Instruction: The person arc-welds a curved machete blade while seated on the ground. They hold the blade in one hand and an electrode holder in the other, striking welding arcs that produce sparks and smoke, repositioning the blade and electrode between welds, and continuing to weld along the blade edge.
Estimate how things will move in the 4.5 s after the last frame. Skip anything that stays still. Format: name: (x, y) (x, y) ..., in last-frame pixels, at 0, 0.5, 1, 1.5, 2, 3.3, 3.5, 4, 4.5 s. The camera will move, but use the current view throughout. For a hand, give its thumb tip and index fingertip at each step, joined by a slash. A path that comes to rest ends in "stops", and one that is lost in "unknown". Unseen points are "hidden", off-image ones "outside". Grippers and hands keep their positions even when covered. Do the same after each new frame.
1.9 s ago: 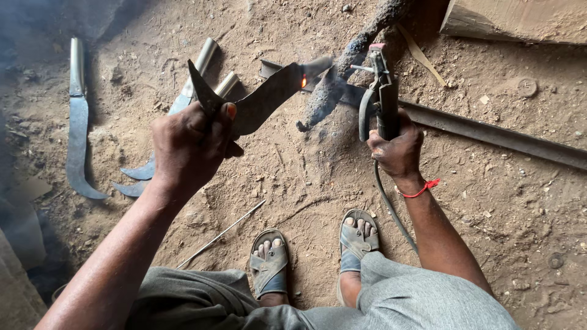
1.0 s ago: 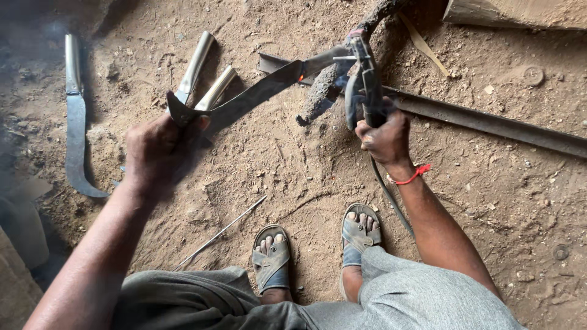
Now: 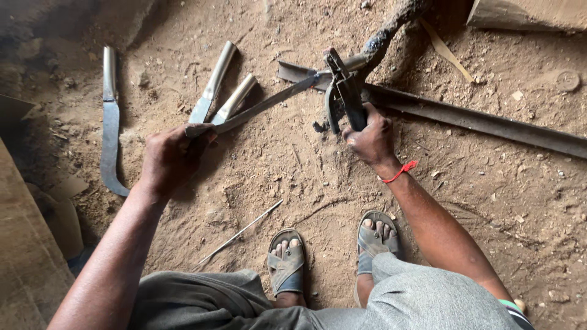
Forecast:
curved machete with metal handle: (272, 101) (275, 99) (275, 99) (275, 98) (274, 88) (274, 103) stops
welding electrode holder with cable: (347, 93) (347, 92) (346, 93) (346, 93) (375, 86) (398, 85) (368, 92) (352, 93) (360, 90)
left hand: (211, 137)/(211, 130) (212, 139)/(211, 131) (214, 136)/(214, 126) (208, 140)/(213, 129) (201, 123)/(210, 113) (244, 116)/(242, 120) (242, 118)/(240, 123) (245, 122)/(238, 130) (247, 122)/(236, 117)
right hand: (343, 118)/(351, 108) (345, 115)/(350, 105) (343, 117)/(357, 91) (338, 121)/(348, 112) (368, 115)/(368, 111) (385, 112)/(385, 111) (364, 117)/(366, 115) (350, 114)/(357, 107) (360, 113)/(363, 107)

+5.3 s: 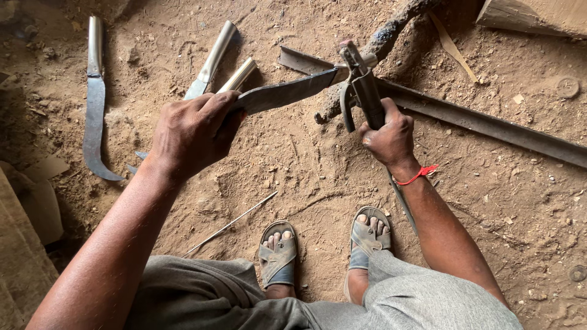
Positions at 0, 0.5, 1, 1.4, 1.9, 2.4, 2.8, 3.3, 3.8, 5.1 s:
welding electrode holder with cable: (364, 87) (361, 89) (362, 90) (361, 91) (365, 90) (362, 91) (369, 92) (366, 92) (364, 93) (449, 81)
left hand: (244, 113)/(234, 102) (244, 113)/(234, 100) (244, 111)/(234, 97) (244, 113)/(236, 100) (242, 110)/(237, 99) (242, 110)/(237, 101) (238, 108)/(234, 100) (242, 110)/(236, 101) (243, 109)/(236, 102) (253, 96)/(242, 99)
right hand: (362, 112)/(369, 106) (361, 118)/(370, 105) (364, 119)/(370, 106) (363, 119)/(371, 107) (369, 117)/(370, 103) (367, 123)/(372, 112) (368, 115)/(373, 106) (371, 123)/(375, 110) (369, 127)/(374, 113) (410, 122)/(413, 119)

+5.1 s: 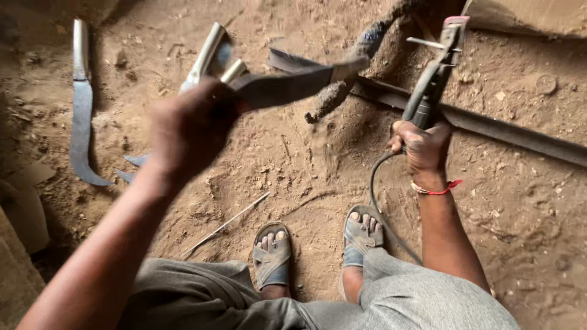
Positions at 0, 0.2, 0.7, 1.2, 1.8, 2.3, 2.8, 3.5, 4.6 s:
curved machete with metal handle: (275, 90) (253, 70) (240, 97) (269, 92) (278, 101) stops
welding electrode holder with cable: (435, 79) (430, 86) (380, 86) (414, 83) (363, 94) (359, 96) (363, 93) (354, 94) (355, 92)
left hand: (244, 96)/(233, 99) (207, 89)/(186, 95) (217, 113)/(207, 114) (245, 111)/(233, 111) (250, 126)/(242, 123) (245, 121)/(243, 118) stops
right hand: (399, 120)/(402, 117) (399, 131)/(403, 124) (368, 129)/(371, 124) (392, 129)/(395, 123) (360, 125)/(368, 118) (359, 125)/(369, 117) (354, 131)/(358, 129) (356, 126)/(364, 112) (353, 124)/(364, 111)

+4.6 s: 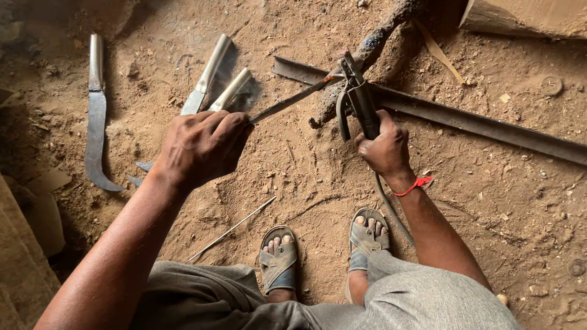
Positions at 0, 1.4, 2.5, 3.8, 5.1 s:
right hand: (357, 128)/(367, 115) (360, 127)/(359, 124) (358, 125)/(364, 114) (355, 128)/(366, 117) (350, 132)/(350, 127)

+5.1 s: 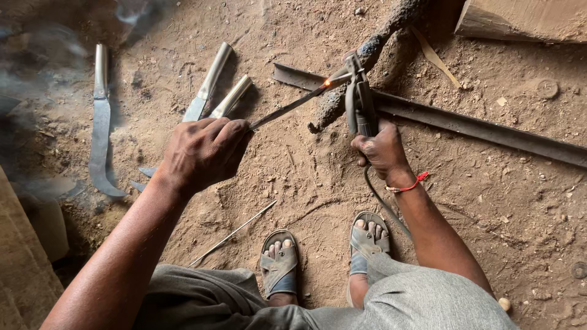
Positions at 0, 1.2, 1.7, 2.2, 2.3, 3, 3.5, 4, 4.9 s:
curved machete with metal handle: (278, 113) (277, 112) (277, 113) (278, 112) (278, 112) (289, 96) (274, 105) (268, 104) (267, 102)
welding electrode holder with cable: (360, 99) (353, 102) (356, 107) (353, 105) (354, 105) (371, 95) (365, 93) (357, 96) (386, 92)
left hand: (252, 135)/(245, 131) (250, 134)/(244, 130) (248, 131)/(234, 138) (244, 131)/(245, 129) (244, 133)/(241, 130) (261, 113)/(254, 113) (243, 110)/(239, 115) (234, 110)/(230, 115) (229, 108)/(226, 111)
right hand: (349, 136)/(349, 131) (352, 128)/(358, 116) (350, 122)/(358, 110) (353, 132)/(363, 107) (349, 130)/(361, 112) (368, 136)/(367, 132) (360, 126)/(365, 120) (357, 122)/(360, 116) (383, 130)/(385, 120)

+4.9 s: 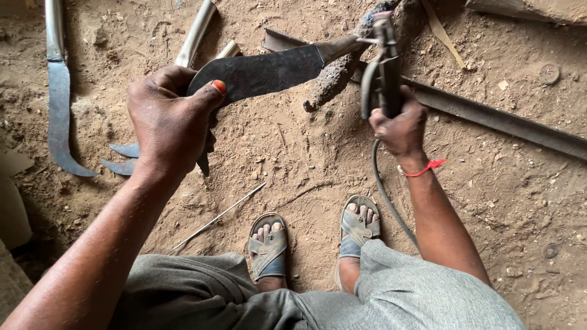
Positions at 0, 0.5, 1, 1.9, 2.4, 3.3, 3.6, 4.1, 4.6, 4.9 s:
welding electrode holder with cable: (386, 70) (356, 69) (348, 67) stops
left hand: (218, 81)/(213, 85) (226, 83)/(217, 92) (233, 86)/(220, 102) (237, 83)/(222, 94) (234, 82)/(223, 92) (229, 83)/(222, 85) stops
right hand: (380, 110)/(383, 100) (360, 104)/(366, 97) (360, 103)/(364, 91) (351, 98)/(358, 86) (351, 99)/(357, 90) (349, 103)/(352, 90) (349, 102)/(355, 92) (350, 104)/(354, 94) (353, 103)/(359, 91) (353, 103)/(360, 95)

